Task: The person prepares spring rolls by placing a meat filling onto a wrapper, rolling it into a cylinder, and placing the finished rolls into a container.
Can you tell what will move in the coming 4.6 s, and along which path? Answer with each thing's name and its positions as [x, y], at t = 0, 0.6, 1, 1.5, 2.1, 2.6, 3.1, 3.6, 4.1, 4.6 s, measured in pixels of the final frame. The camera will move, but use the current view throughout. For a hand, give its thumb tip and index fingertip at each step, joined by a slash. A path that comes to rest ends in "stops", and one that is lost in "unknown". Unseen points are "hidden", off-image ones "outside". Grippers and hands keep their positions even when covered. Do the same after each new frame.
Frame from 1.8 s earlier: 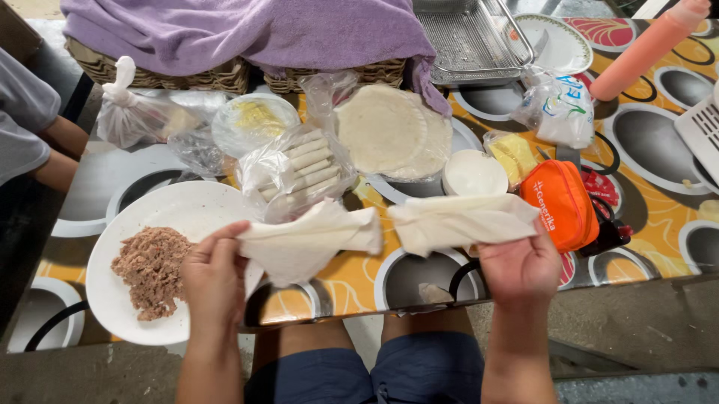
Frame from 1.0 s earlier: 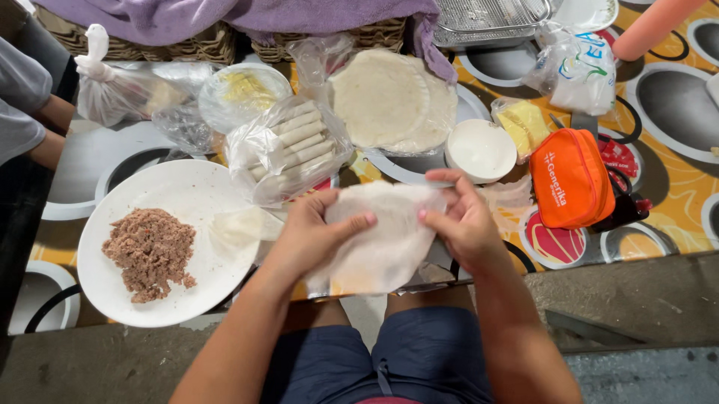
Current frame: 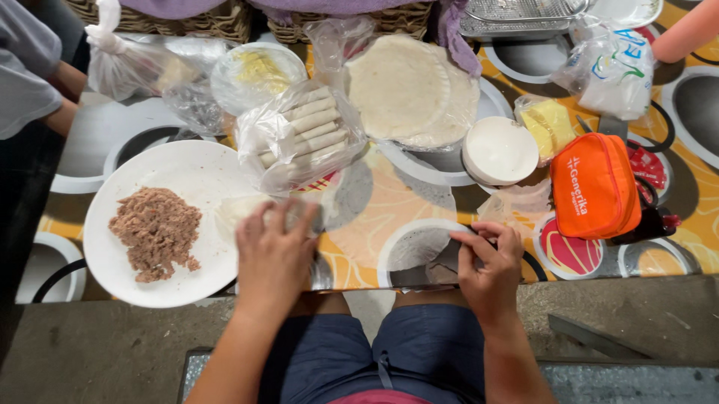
torn spring roll wrapper: [245, 215] [324, 301] [320, 343] [388, 346] [386, 386] [431, 386] [636, 338] [546, 277] [443, 272] [416, 279]
left hand: [316, 240]/[319, 213] [322, 258]/[303, 246] [295, 228]/[329, 238] [409, 336]/[426, 330] [402, 374]/[401, 388] [437, 402]/[401, 403] [531, 243]/[529, 252] [540, 314]/[533, 269] [445, 300]/[440, 266] [404, 295]/[402, 287]
right hand: [466, 242]/[455, 233] [340, 306]/[339, 226] [358, 272]/[343, 270] [441, 282]/[422, 282] [399, 387]/[388, 316] [440, 403]/[468, 393] [710, 335]/[647, 342] [607, 271]/[529, 227] [495, 280]/[448, 235] [427, 282]/[415, 249]

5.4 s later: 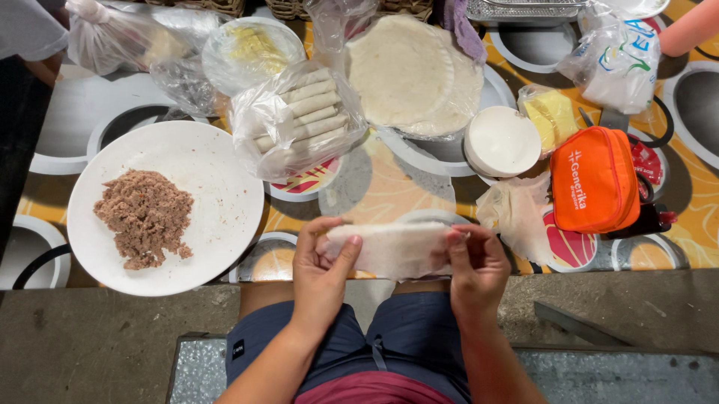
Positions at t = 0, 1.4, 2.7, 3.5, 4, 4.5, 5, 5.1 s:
torn spring roll wrapper: [393, 249] [351, 221] stops
portion of meat filling: hidden [167, 211] [165, 197] [181, 205] [183, 204] [192, 200] [260, 188] [320, 182]
left hand: [355, 243]/[340, 223] [363, 210]/[352, 181] [359, 212]/[337, 177] [371, 216]/[346, 180] [371, 217]/[348, 180] [371, 215]/[348, 180] [349, 220]/[352, 201] [336, 213]/[344, 196]
right hand: [453, 240]/[453, 236] [174, 229]/[129, 181] [160, 195]/[171, 191] [175, 224]/[177, 190] [185, 242]/[172, 188] [191, 204]/[189, 192] [268, 175]/[251, 177] [326, 166]/[306, 170]

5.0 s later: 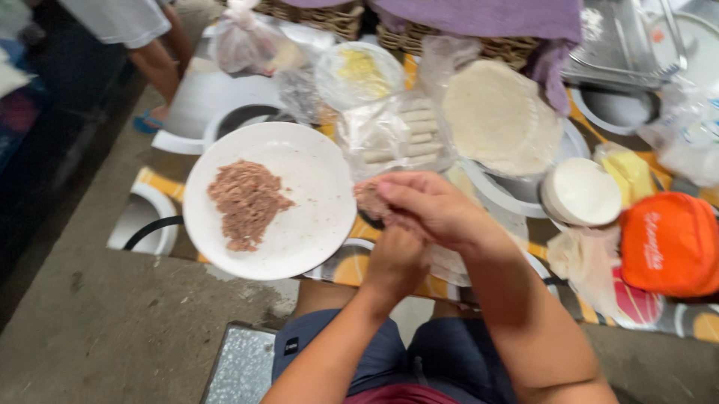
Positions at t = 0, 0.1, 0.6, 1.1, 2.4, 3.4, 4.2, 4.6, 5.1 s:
portion of meat filling: [372, 201] [426, 205] [438, 230] [449, 251] [436, 250] [458, 253] [466, 255] [460, 251] [460, 251]
left hand: [429, 245]/[435, 228] [420, 237]/[429, 222] [432, 237]/[445, 222] [456, 266]/[452, 229] [449, 256]/[454, 242] [472, 256]/[471, 247] [482, 268]/[485, 244] [470, 275]/[474, 233] [436, 252]/[433, 240]
right hand: [386, 191]/[365, 189] [440, 192]/[414, 192] [450, 253]/[452, 237] [455, 261]/[458, 245] [452, 255]/[456, 244] [477, 258]/[479, 253] [491, 266]/[496, 249] [497, 266]/[497, 245] [413, 215]/[407, 202]

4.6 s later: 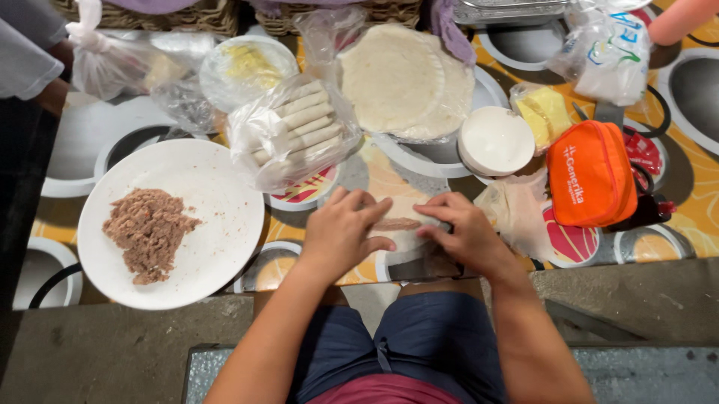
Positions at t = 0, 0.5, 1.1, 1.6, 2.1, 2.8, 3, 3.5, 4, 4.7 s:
portion of meat filling: [395, 224] [395, 224] [395, 224] [391, 223] [386, 222] [387, 223] [386, 222] [383, 222] [366, 222] [368, 222]
left hand: [391, 248]/[387, 205] [360, 232]/[355, 221] [362, 241]/[352, 201] [352, 228]/[348, 213] [351, 217]/[352, 207] [352, 219]/[353, 209] [355, 228]/[358, 220] [365, 230]/[363, 215] [361, 228]/[358, 217] [356, 234]/[351, 214]
right hand: [422, 231]/[417, 210] [295, 209]/[285, 197] [167, 236]/[168, 228] [303, 223]/[301, 211] [419, 222]/[417, 213] [426, 219]/[428, 211] [416, 231]/[410, 214] [405, 230]/[401, 214] [371, 234]/[370, 216] [377, 236]/[377, 212]

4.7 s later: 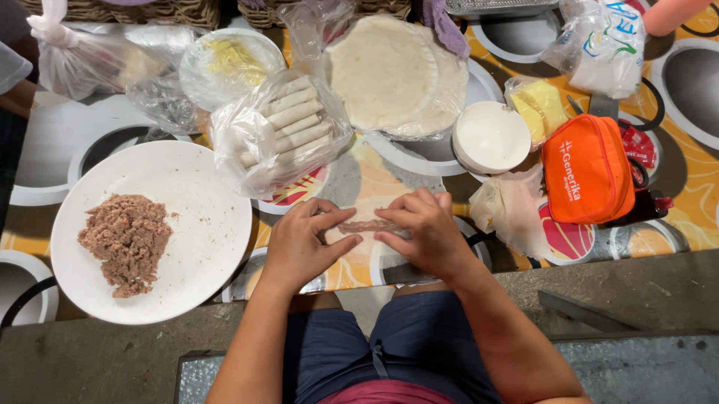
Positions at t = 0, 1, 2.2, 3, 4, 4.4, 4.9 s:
large thin spring roll wrapper: [380, 211] [380, 211] [383, 208] [381, 197] [375, 190] [367, 196] [373, 193]
left hand: [357, 240]/[351, 219] [352, 262]/[353, 242] [363, 260]/[356, 233] [360, 221]/[368, 199] [356, 210]/[369, 202] [321, 222]/[320, 208] [335, 217]/[336, 209]
right hand: [378, 242]/[377, 217] [420, 252]/[421, 228] [418, 241]/[419, 233] [389, 227]/[385, 209] [388, 216]/[375, 207] [384, 221]/[347, 206] [382, 221]/[350, 202]

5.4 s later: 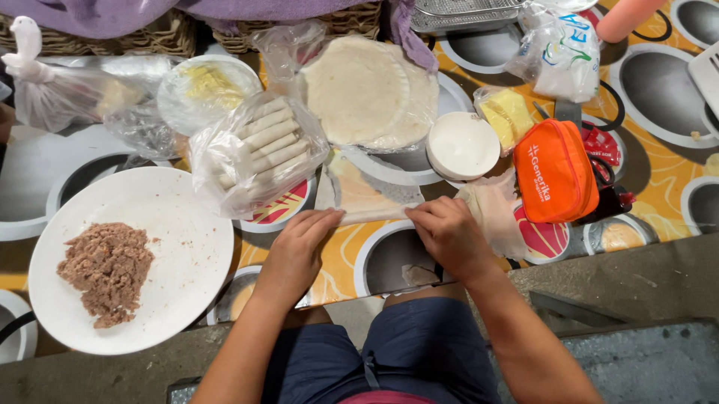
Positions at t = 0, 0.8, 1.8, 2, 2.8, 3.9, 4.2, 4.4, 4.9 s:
large thin spring roll wrapper: [371, 202] [361, 201] [359, 211] [360, 211] [363, 218] [356, 205] [361, 203] [364, 203] [359, 229]
left hand: [315, 239]/[337, 212] [324, 232]/[336, 208] [319, 244]/[341, 212] [315, 235]/[339, 209] [327, 244]/[344, 221] [322, 227]/[339, 204] [319, 216]/[336, 200] [325, 218]/[338, 196] [381, 266]/[375, 225]
right hand: [413, 221]/[408, 212] [404, 218]/[401, 208] [398, 228]/[392, 219] [402, 221]/[390, 217] [395, 233]/[384, 219] [398, 215]/[372, 201] [391, 203]/[387, 198] [393, 211]/[388, 201] [398, 243]/[392, 230]

